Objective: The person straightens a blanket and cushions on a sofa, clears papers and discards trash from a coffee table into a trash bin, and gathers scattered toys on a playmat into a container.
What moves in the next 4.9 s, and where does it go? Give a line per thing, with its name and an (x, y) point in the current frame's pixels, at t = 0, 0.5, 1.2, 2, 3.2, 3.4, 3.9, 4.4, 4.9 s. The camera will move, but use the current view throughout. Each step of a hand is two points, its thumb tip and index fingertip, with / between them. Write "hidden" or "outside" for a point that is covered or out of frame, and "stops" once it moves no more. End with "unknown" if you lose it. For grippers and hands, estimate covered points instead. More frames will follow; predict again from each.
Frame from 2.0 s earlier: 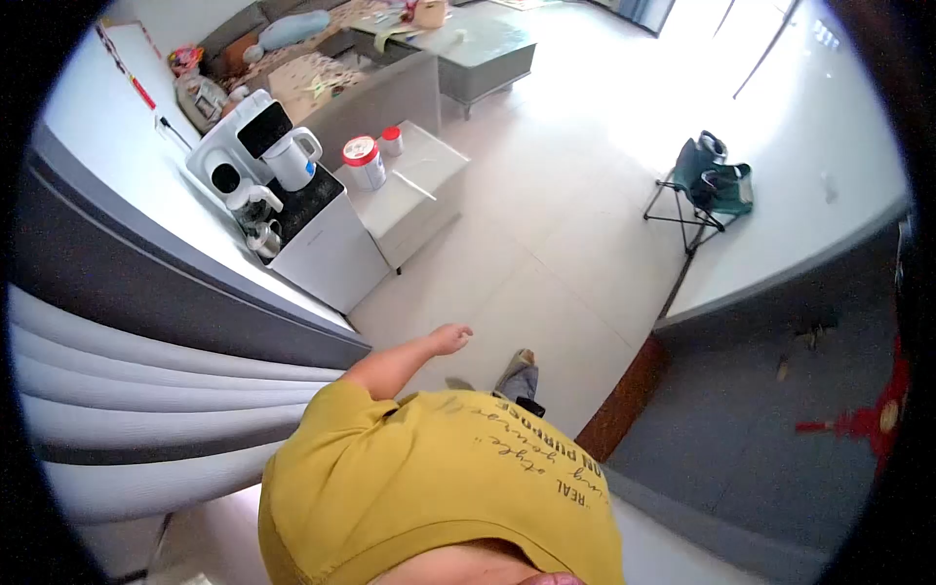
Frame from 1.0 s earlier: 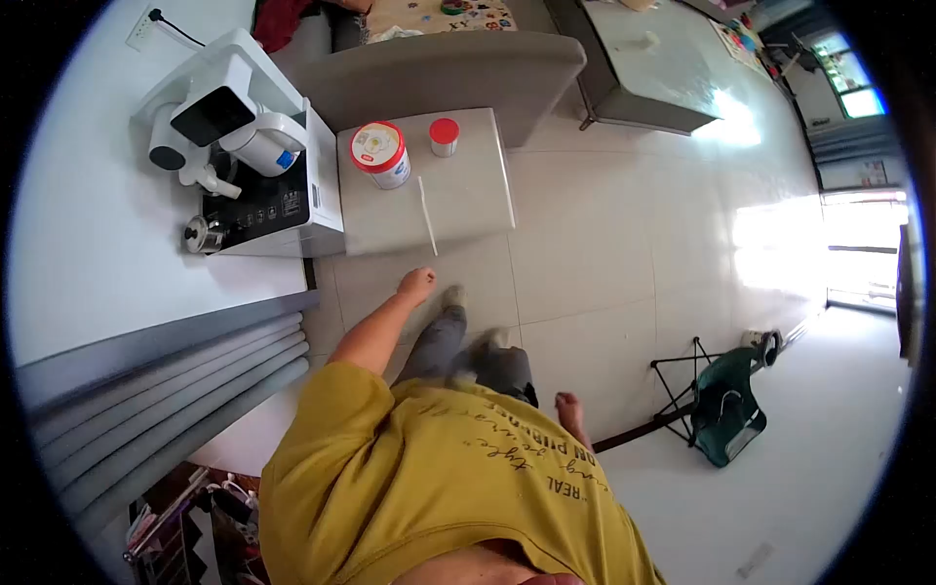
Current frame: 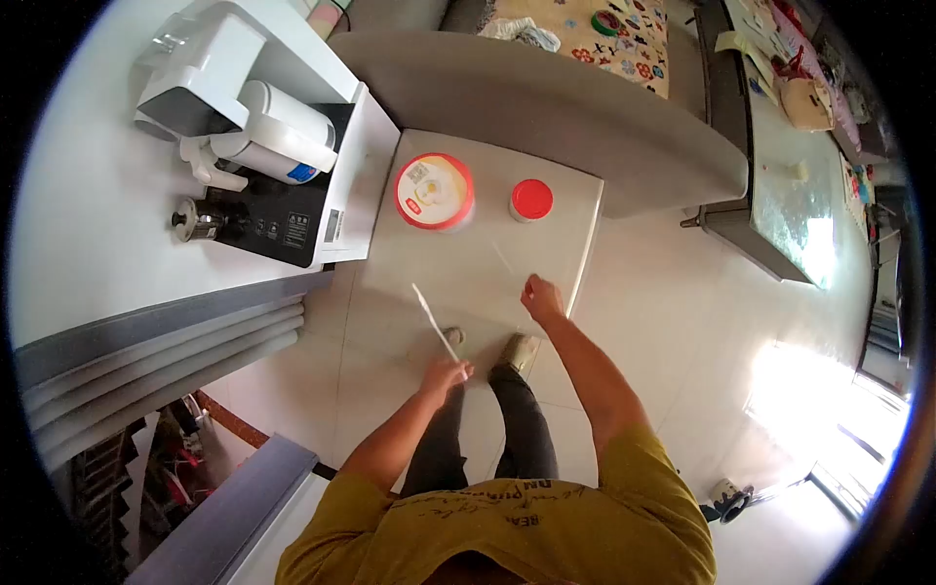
long white paper stick: (436, 325) (427, 324) (351, 169) (347, 115) (413, 256) (390, 335) (367, 358) (283, 335) (347, 371)
thin clear straw: (507, 265) (499, 246) (483, 213) hidden (531, 176) (480, 135) (477, 142) (482, 153) (489, 167)
large white canister with red-rimmed lid: (434, 193) (434, 193) (445, 193) (420, 145) stops
left hand: (463, 360)/(466, 363) (426, 335)/(430, 338) (392, 205)/(406, 200) (380, 165)/(380, 158) (444, 315)/(446, 305) (419, 380)/(423, 372) (421, 398)/(426, 392) (398, 378)/(410, 372) (412, 379)/(412, 369)
right hand: (526, 291)/(530, 286) (508, 261)/(501, 259) (463, 217)/(468, 195) (459, 209)/(464, 186) (512, 206)/(513, 204) (498, 178)/(505, 172) (501, 156)/(506, 154) (493, 148)/(495, 144) (483, 231)/(480, 209)

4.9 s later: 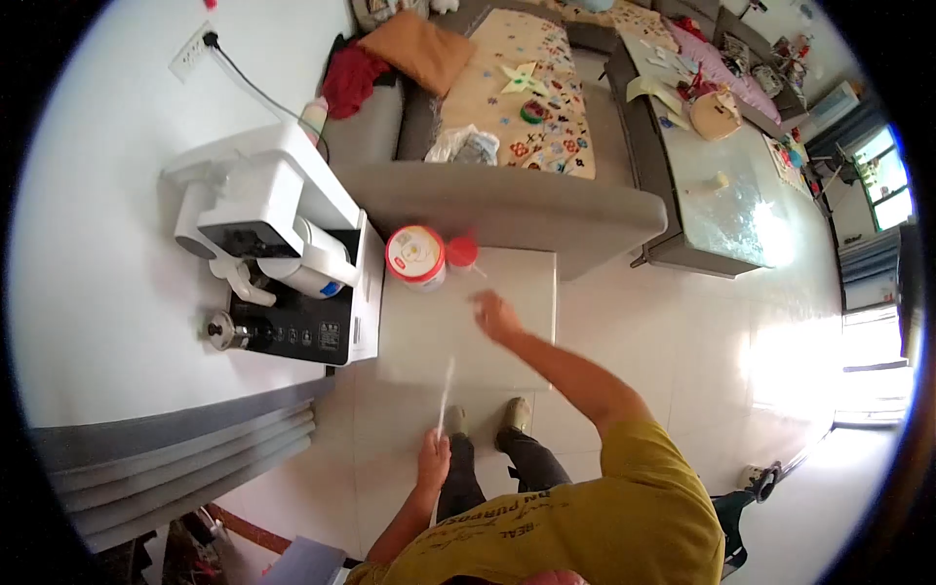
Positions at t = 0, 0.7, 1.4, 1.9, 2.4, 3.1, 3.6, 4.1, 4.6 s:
long white paper stick: (445, 398) (804, 464) hidden (876, 174) (826, 124) (799, 61) hidden hidden hidden
left hand: (446, 438)/(443, 431) (619, 424)/(612, 420) unknown
right hand: (478, 313)/(473, 297) (634, 426)/(621, 423) (741, 321)/(741, 321) (741, 257)/(741, 260) (735, 207)/(733, 210) (704, 182)/(703, 187) (661, 98)/(659, 103) (647, 109)/(646, 111) (618, 38)/(617, 41)

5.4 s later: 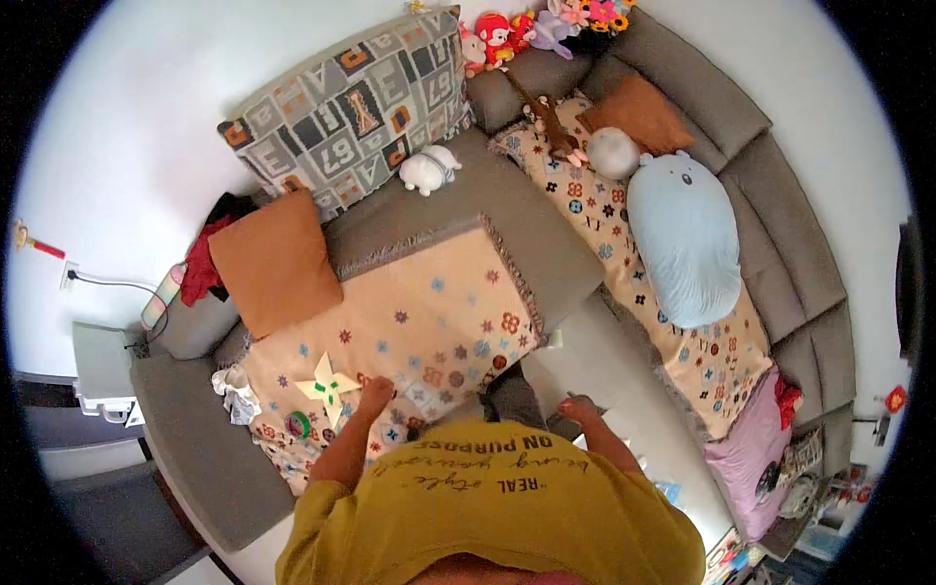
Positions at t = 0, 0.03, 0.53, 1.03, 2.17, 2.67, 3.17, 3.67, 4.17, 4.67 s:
peach patterned fringed blanket: (402, 344) (402, 344) (402, 344) (402, 344) (431, 374) (420, 366) (429, 306) (423, 334) (417, 351) (417, 351)
orange square cushion: (275, 265) (275, 265) (275, 265) (275, 265) (275, 265) (275, 265) (275, 265) (275, 265) (275, 265) (281, 224)
left hand: (392, 389)/(392, 389) (398, 387)/(397, 387) (408, 317)/(400, 304) (435, 247)/(415, 232) (432, 254)/(417, 240) (445, 244)/(437, 235) (402, 162)/(396, 162) (425, 195)/(416, 181) (393, 310)/(372, 305) (390, 309)/(369, 307)
right hand: (559, 412)/(562, 410) (564, 402)/(566, 399) (541, 299)/(543, 291) (449, 187)/(450, 187) (544, 233)/(540, 234) (529, 317)/(536, 314) (508, 204)/(513, 206) (489, 202)/(494, 199) (367, 212)/(369, 206) (283, 195)/(285, 186)

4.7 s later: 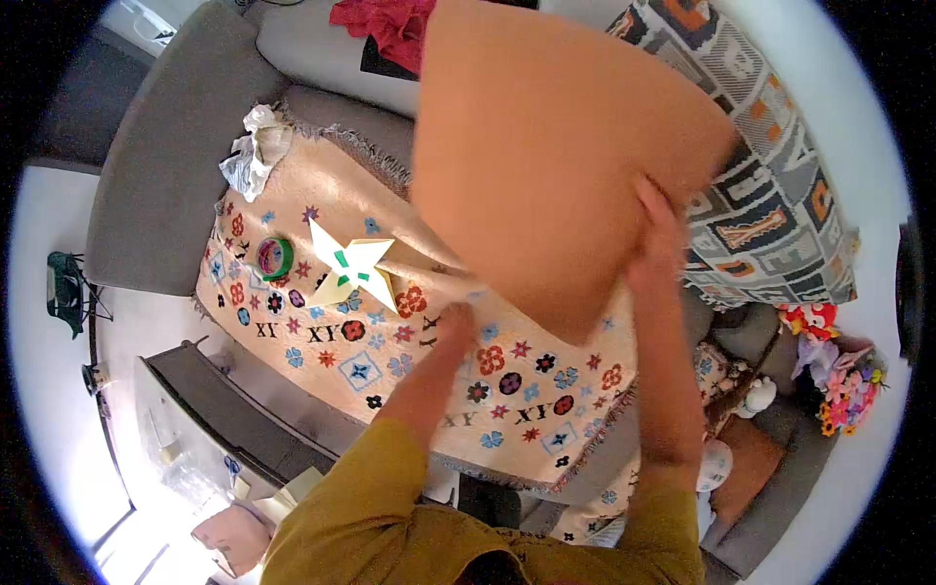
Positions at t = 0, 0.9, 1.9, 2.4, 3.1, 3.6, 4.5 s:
peach patterned fringed blanket: (417, 329) (443, 318) (444, 320) (435, 311) (419, 296) (410, 289) (410, 289)
orange square cushion: (556, 161) (689, 447) stops
left hand: (474, 345)/(463, 310) (459, 230)/(463, 221) (539, 251)/(549, 230) (486, 471)/(508, 462) (293, 396)/(299, 385) (206, 334)/(206, 319) (243, 175)/(251, 138)
right hand: (643, 188)/(648, 167) (651, 381)/(668, 377) (576, 460)/(582, 462) (561, 479)/(565, 482) (517, 518)/(519, 521) (427, 394)/(434, 392) (276, 333)/(275, 329)

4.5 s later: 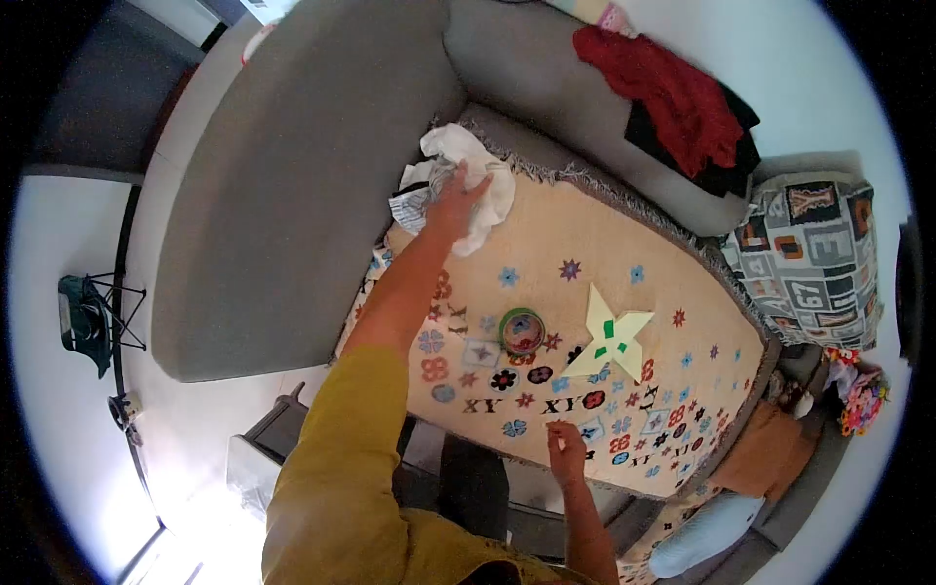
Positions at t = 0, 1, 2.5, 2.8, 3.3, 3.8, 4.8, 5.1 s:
peach patterned fringed blanket: (570, 336) (570, 336) (531, 326) (526, 341) (520, 318) (513, 323) (544, 332) (541, 323)
crumpled white and striped cloth: (453, 187) (193, 186) (168, 217) stops
left hand: (467, 233)/(484, 185) (209, 260)/(195, 178) (500, 146)/(497, 138) (486, 141)/(482, 135) (447, 134)/(440, 129) (474, 133)/(455, 112) (489, 139)/(464, 128) (491, 137)/(464, 126)
right hand: (557, 431)/(554, 426) (545, 385)/(543, 379) (657, 223)/(666, 229) (655, 224)/(667, 237) (652, 229)/(668, 238) (656, 234)/(666, 242) (730, 287)/(739, 295) (731, 295)/(737, 291)

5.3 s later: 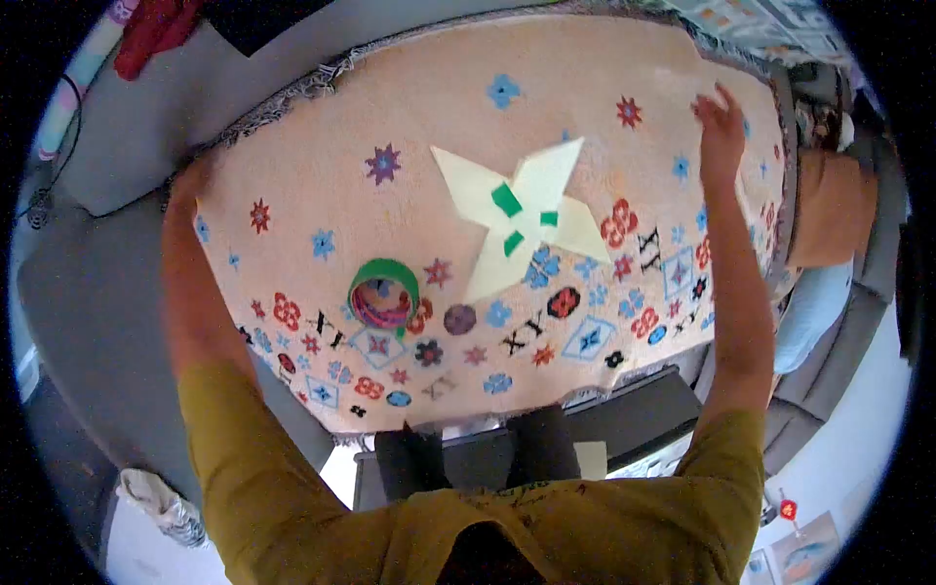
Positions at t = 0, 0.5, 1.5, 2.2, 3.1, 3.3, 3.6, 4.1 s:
peach patterned fringed blanket: (483, 227) (515, 285) (634, 217) (631, 202) (554, 224) stops
pale yellow paper pinwheel: (519, 214) (519, 214) (519, 214) (519, 214) (519, 214) (519, 214) (514, 209) (491, 223)
green tape roll: (383, 294) (383, 294) (383, 294) (383, 294) (383, 294) (383, 294) (383, 294) (406, 348)
left hand: (200, 152)/(199, 156) (364, 417)/(349, 401) (618, 392)/(621, 365) (680, 264)/(674, 230) (670, 251)/(666, 225) (676, 271)/(671, 248) (429, 353)/(417, 349) (410, 367)/(402, 361)
right hand: (703, 107)/(712, 89) (618, 406)/(623, 391) (750, 307)/(759, 302) (796, 190)/(800, 183) (771, 147)/(775, 132) (682, 192)/(679, 175) (569, 234)/(589, 216) (532, 264)/(565, 234)

